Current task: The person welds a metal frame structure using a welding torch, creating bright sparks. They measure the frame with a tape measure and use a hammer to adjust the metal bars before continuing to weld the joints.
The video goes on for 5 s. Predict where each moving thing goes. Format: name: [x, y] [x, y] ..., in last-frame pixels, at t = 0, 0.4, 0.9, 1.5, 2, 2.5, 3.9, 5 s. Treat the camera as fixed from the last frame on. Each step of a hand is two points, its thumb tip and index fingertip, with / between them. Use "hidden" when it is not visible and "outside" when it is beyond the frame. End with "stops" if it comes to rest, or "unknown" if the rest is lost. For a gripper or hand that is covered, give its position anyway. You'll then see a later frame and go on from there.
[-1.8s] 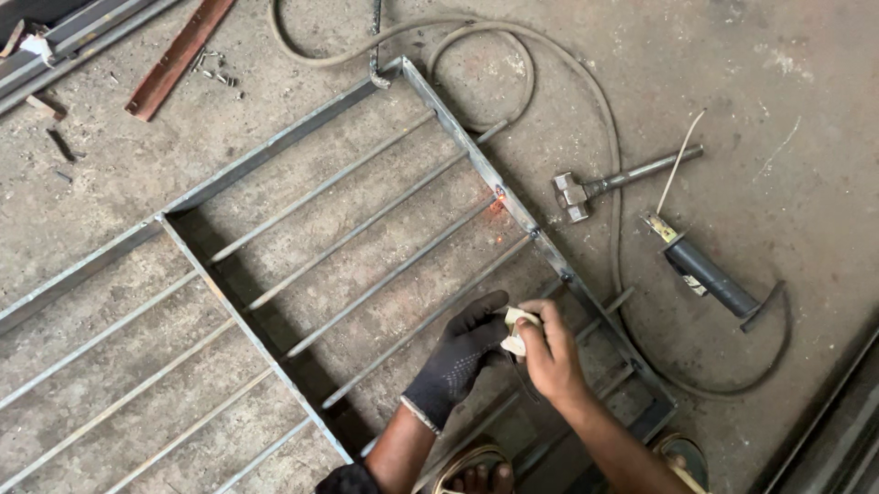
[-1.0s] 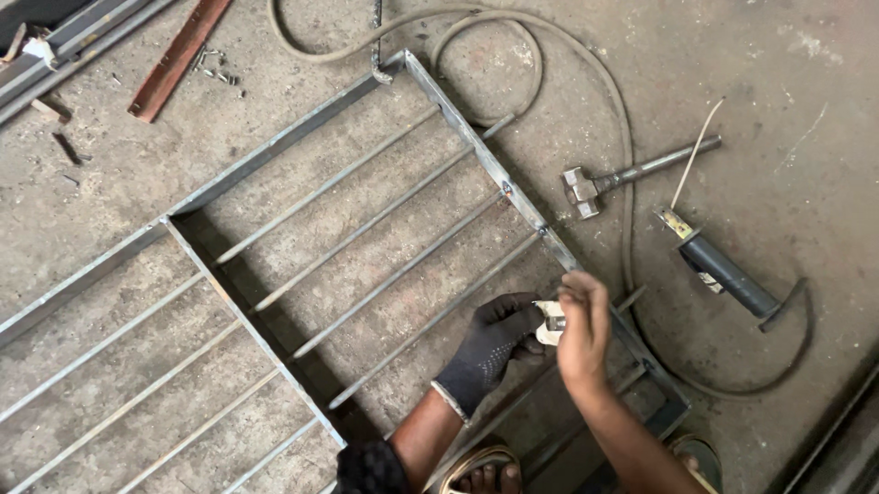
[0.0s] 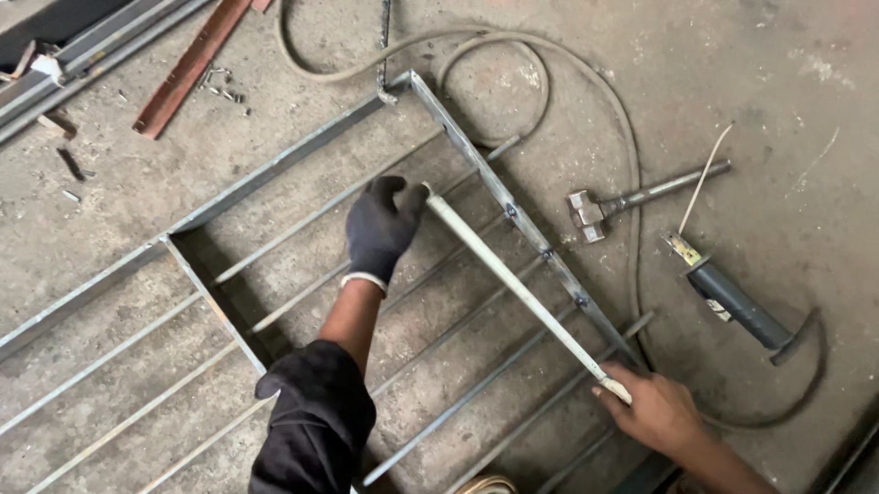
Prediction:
white tape measure: [615, 390] [625, 396] [624, 391] [627, 390] [627, 386] [715, 356] hidden [588, 289]
left hand: [417, 190]/[398, 184] [433, 218]/[371, 171] [424, 215]/[374, 170] [410, 218]/[369, 178] [392, 221]/[380, 227] [395, 227]/[379, 236] [416, 190]/[408, 188] [405, 224]/[390, 220]
right hand: [604, 397]/[602, 368] [614, 403]/[614, 385] [614, 398]/[614, 385] [617, 396]/[614, 377] [617, 391]/[616, 371] [717, 373]/[706, 347] [520, 199]/[515, 183] [585, 274]/[577, 260]

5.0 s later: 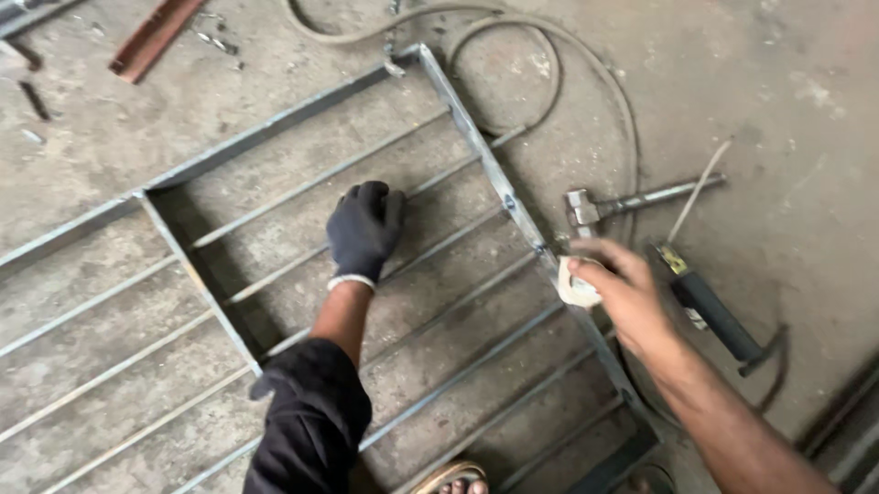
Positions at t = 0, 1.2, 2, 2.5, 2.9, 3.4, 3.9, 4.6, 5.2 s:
white tape measure: [578, 281] [602, 321] [595, 320] [598, 324] [593, 331] [598, 330] [604, 330] [611, 329] [614, 327]
thin steel rod: [323, 177] [343, 167] [354, 181] [358, 186] [362, 192] [360, 195] stops
left hand: [401, 194]/[385, 189] [401, 148]/[379, 139] [424, 157]/[396, 165] [428, 166]/[395, 180] [427, 170]/[399, 181] stops
right hand: [577, 265]/[570, 251] [590, 326]/[591, 304] [586, 326]/[586, 304] [586, 330]/[587, 309] [583, 336]/[582, 315] [586, 332]/[586, 316] [592, 335]/[590, 314] [598, 335]/[596, 313] [599, 332]/[601, 311]

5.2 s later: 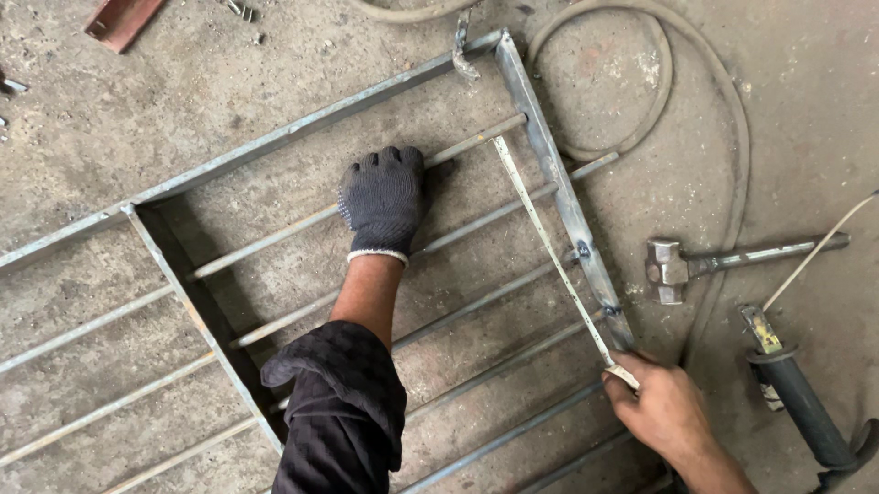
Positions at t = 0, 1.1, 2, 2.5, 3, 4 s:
white tape measure: [622, 376] [581, 305] [581, 302] [580, 300] stops
thin steel rod: [361, 196] [358, 182] [360, 180] [363, 173] stops
left hand: [443, 169]/[411, 167] [424, 160]/[410, 151] [439, 148]/[405, 112] [427, 130]/[400, 75] [447, 143]/[402, 35] [436, 143]/[412, 51]
right hand: [606, 380]/[611, 354] [567, 308]/[573, 283] [564, 303]/[570, 278] [564, 301]/[572, 277] [558, 300]/[563, 274] [562, 304]/[572, 275]

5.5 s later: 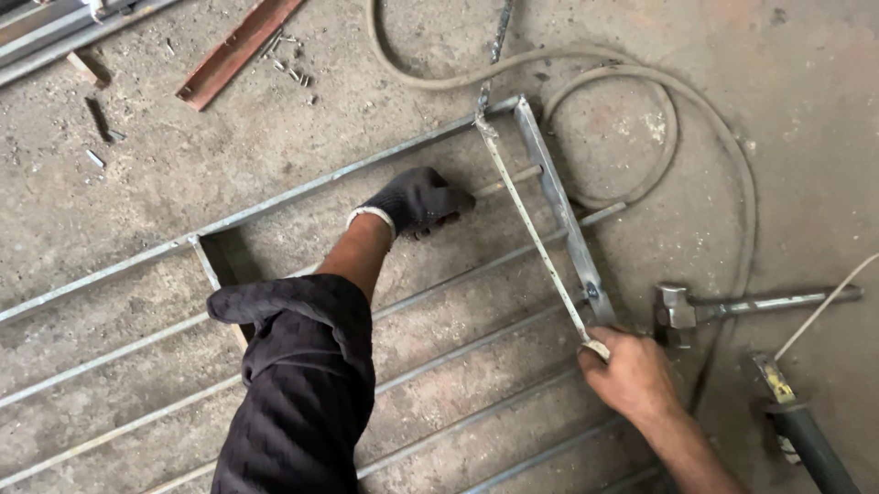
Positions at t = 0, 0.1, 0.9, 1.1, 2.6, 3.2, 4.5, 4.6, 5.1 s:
white tape measure: [596, 349] [598, 347] [595, 347] [593, 346] [607, 360] [598, 366] [605, 371] stops
thin steel rod: [394, 228] [394, 227] [387, 230] [384, 230] [378, 249] [379, 255] [379, 261] stops
left hand: [470, 198]/[453, 220] [467, 192]/[449, 220] [455, 178]/[443, 218] [453, 181]/[442, 219] [471, 222]/[450, 228] [463, 228]/[448, 235] [463, 234]/[449, 238] stops
right hand: [583, 351]/[587, 329] [583, 349]/[587, 328] [580, 348]/[587, 327] [580, 348]/[587, 327] [591, 363]/[596, 342] [585, 364]/[590, 345] [592, 375]/[597, 352] stops

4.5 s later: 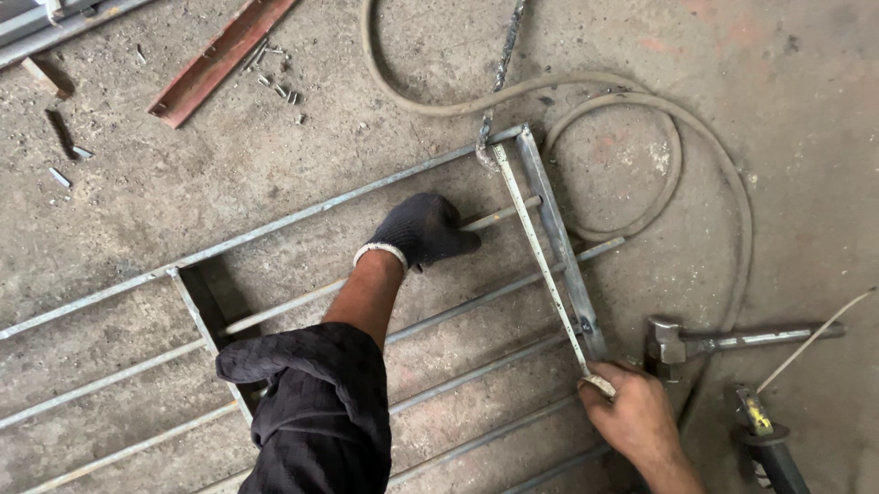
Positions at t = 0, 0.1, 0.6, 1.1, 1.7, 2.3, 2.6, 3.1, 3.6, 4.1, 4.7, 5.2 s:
white tape measure: [599, 386] [599, 386] [601, 385] [605, 387] [605, 385] [605, 386] [608, 389] [636, 447] [631, 446] [633, 450] [634, 447] [628, 433]
right hand: [585, 389]/[592, 366] [586, 388]/[591, 364] [587, 388]/[592, 365] [590, 390]/[594, 365] [589, 387]/[594, 364] [590, 388]/[595, 365] [593, 392]/[600, 371] [618, 446]/[624, 425] [615, 447]/[617, 426] [618, 450]/[620, 428] [617, 448]/[622, 426] [611, 431]/[618, 410]

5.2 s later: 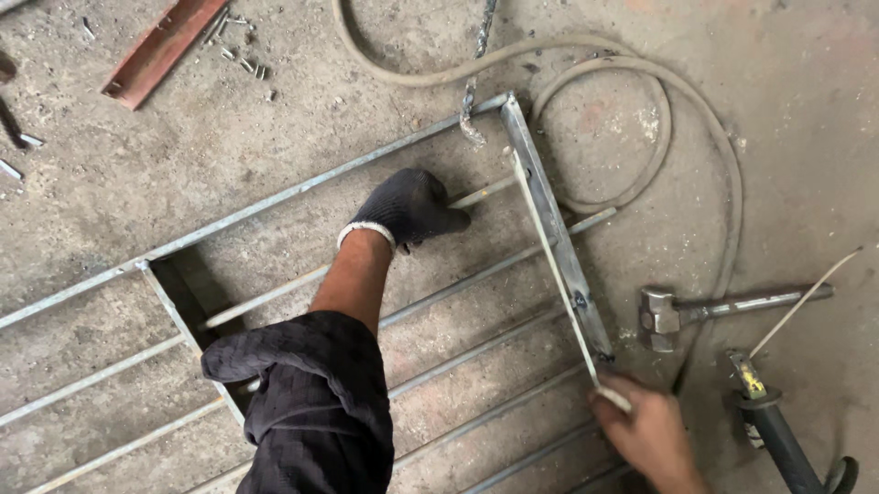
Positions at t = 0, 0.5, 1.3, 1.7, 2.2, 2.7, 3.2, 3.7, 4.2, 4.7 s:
white tape measure: [613, 398] [594, 359] [596, 359] [637, 418] [624, 412] [666, 419] [697, 376] stops
welding electrode holder with rod: [772, 424] [772, 424] [772, 424] [772, 424] [772, 424] [772, 424] [782, 412] [834, 438] outside outside
thin steel rod: [365, 248] [368, 252] [368, 252] [371, 244] [373, 243] [372, 240] [374, 227] [381, 222] stops
left hand: [463, 219]/[441, 223] [463, 223]/[442, 223] [465, 224]/[445, 224] [467, 215]/[447, 217] [469, 214]/[448, 218] [469, 209]/[450, 211] [473, 200]/[452, 200] [480, 198]/[459, 197] [483, 200]/[465, 195] [482, 196]/[467, 188]
right hand: [596, 398]/[602, 378] [582, 358]/[586, 337] [586, 359]/[591, 339] [621, 416]/[623, 394] [613, 414]/[615, 391] [650, 415]/[658, 386] [766, 384]/[795, 371] [802, 384]/outside [603, 429]/[689, 361] [576, 402]/[646, 326]

